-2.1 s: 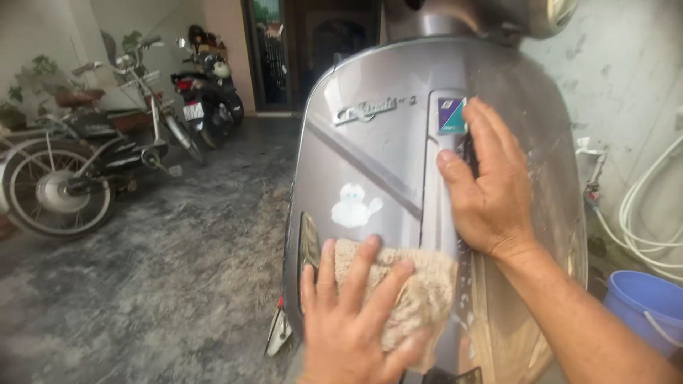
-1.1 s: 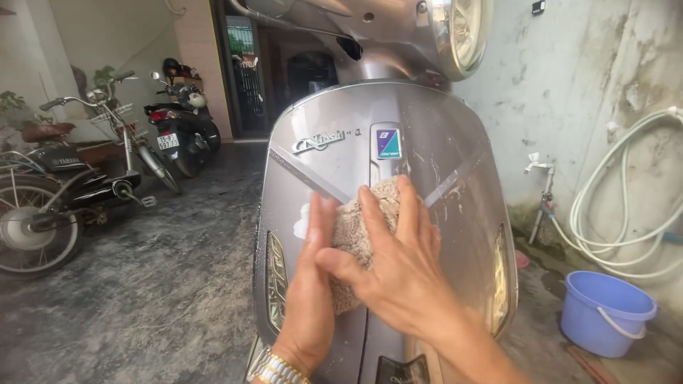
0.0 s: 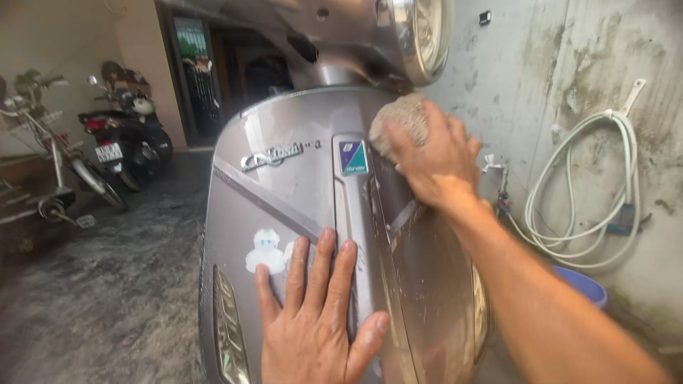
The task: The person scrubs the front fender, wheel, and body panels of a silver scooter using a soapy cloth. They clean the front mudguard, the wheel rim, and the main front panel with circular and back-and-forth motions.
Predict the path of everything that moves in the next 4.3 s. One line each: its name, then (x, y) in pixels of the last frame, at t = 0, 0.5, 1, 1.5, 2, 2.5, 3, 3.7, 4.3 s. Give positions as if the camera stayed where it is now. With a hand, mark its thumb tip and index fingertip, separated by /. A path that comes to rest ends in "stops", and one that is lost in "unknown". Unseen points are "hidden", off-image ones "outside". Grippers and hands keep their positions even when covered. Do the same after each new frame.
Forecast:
beige cleaning cloth: (403, 128) (462, 336) (449, 358) (483, 371) (448, 372) outside (345, 295) outside (268, 373)
left hand: (386, 313)/(349, 242) (385, 312)/(349, 244) (381, 314)/(350, 247) (379, 314)/(349, 247) (367, 308)/(350, 249) (308, 301)/(296, 247) (298, 308)/(284, 247) outside/(340, 375) (287, 369)/(219, 353)
right hand: (392, 116)/(430, 99) (452, 331)/(488, 290) (437, 354)/(477, 309) (514, 331)/(475, 338) (444, 360)/(483, 332) outside (329, 331)/(332, 273) (383, 293)/(387, 223) (347, 304)/(377, 224)

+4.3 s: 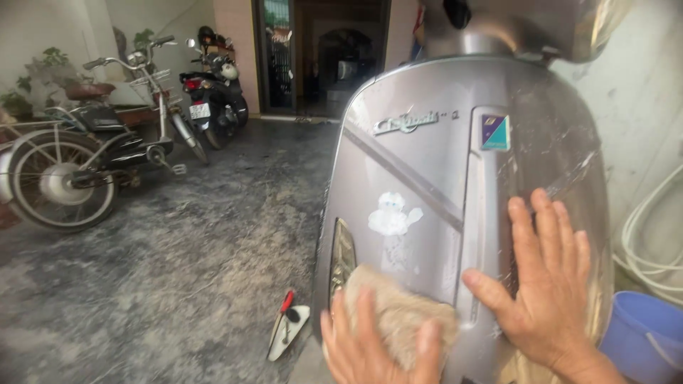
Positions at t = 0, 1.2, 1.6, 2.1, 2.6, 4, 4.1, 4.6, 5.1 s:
beige cleaning cloth: (397, 318) (431, 72) (453, 188) (533, 222) (503, 89) (612, 352) (594, 380) (574, 362) (615, 189)
left hand: (416, 319)/(352, 290) (446, 70)/(411, 43) (476, 204)/(447, 147) (512, 206)/(479, 177) (508, 249)/(468, 194) (507, 264)/(478, 207) (511, 266)/(481, 209) (508, 264)/(480, 209) (500, 262)/(477, 208)
right hand: (473, 274)/(517, 201) (465, 280)/(517, 203) (519, 270)/(553, 202) (510, 263)/(529, 196) (514, 62)/(555, 65) (617, 332)/(619, 328) (580, 379)/(621, 363) (588, 334)/(624, 318) (606, 183)/(593, 191)

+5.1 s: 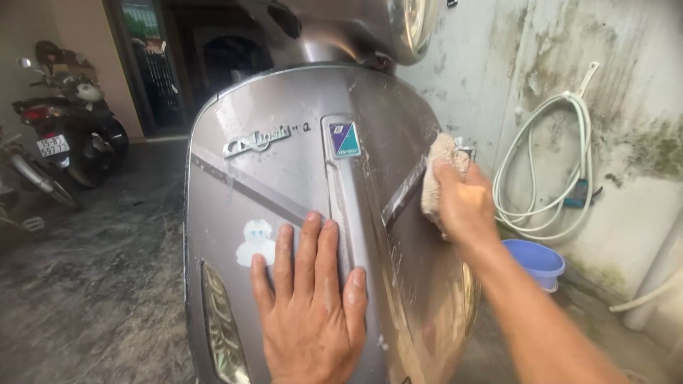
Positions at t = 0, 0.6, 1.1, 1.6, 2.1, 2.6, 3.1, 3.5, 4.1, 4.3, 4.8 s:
beige cleaning cloth: (442, 179) (414, 124) (393, 124) (483, 281) (438, 267) (354, 250) (329, 346) outside outside (230, 300) (246, 215)
left hand: (355, 272)/(327, 224) (357, 268)/(329, 221) (363, 270)/(333, 224) (363, 272)/(333, 226) (358, 273)/(330, 226) (348, 327)/(277, 250) (317, 373)/(315, 325) (298, 358)/(229, 338) (255, 374)/(214, 364) (278, 285)/(245, 241) (277, 196)/(236, 158)
right hand: (434, 175)/(429, 183) (406, 110)/(423, 105) (394, 111)/(410, 101) (476, 269)/(480, 268) (438, 258)/(462, 235) (347, 266)/(363, 214) (343, 356)/(300, 226) (331, 292)/(342, 207) (338, 284)/(351, 206) (344, 285)/(358, 205) (343, 284)/(368, 201)

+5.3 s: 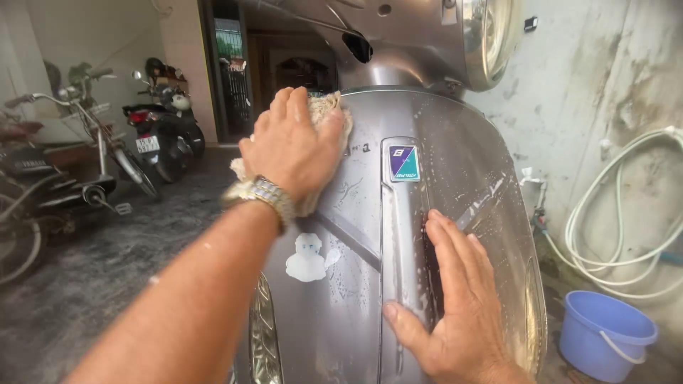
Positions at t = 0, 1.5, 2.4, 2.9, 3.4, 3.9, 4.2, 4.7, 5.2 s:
beige cleaning cloth: (304, 149) (330, 221) (313, 217) (454, 317) (463, 140) (536, 318) (542, 378) (510, 307) (479, 236)
left hand: (337, 115)/(307, 95) (398, 251)/(373, 189) (368, 240)/(345, 190) (459, 312)/(430, 250) (404, 299)/(378, 232) (404, 305)/(379, 236) (407, 303)/(382, 238) (404, 307)/(381, 241) (390, 301)/(376, 242)
right hand: (384, 313)/(428, 226) (487, 280)/(494, 226) (473, 279)/(479, 229) (448, 355)/(468, 309) (446, 134)/(475, 113) (528, 309)/(546, 295) (542, 354)/(542, 364) (494, 309)/(525, 290) (461, 239)/(474, 229)

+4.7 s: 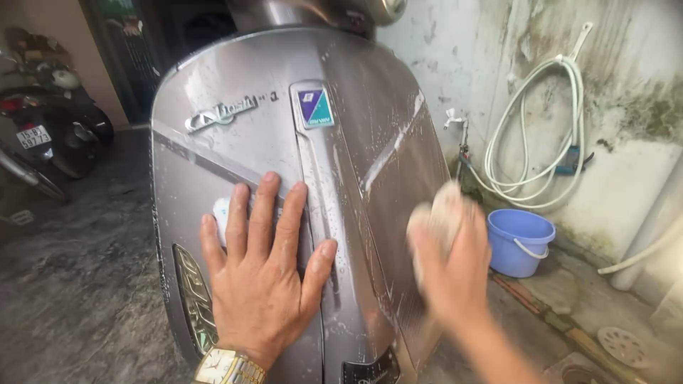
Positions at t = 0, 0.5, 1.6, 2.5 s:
beige cleaning cloth: (435, 229) (399, 168) (302, 38) (378, 162)
left hand: (334, 247)/(302, 188) (319, 245)/(295, 189) (315, 235)/(273, 187) (301, 230)/(253, 191)
right hand: (421, 234)/(448, 212) (382, 173)/(396, 163) (276, 71)/(299, 34) (373, 200)/(383, 152)

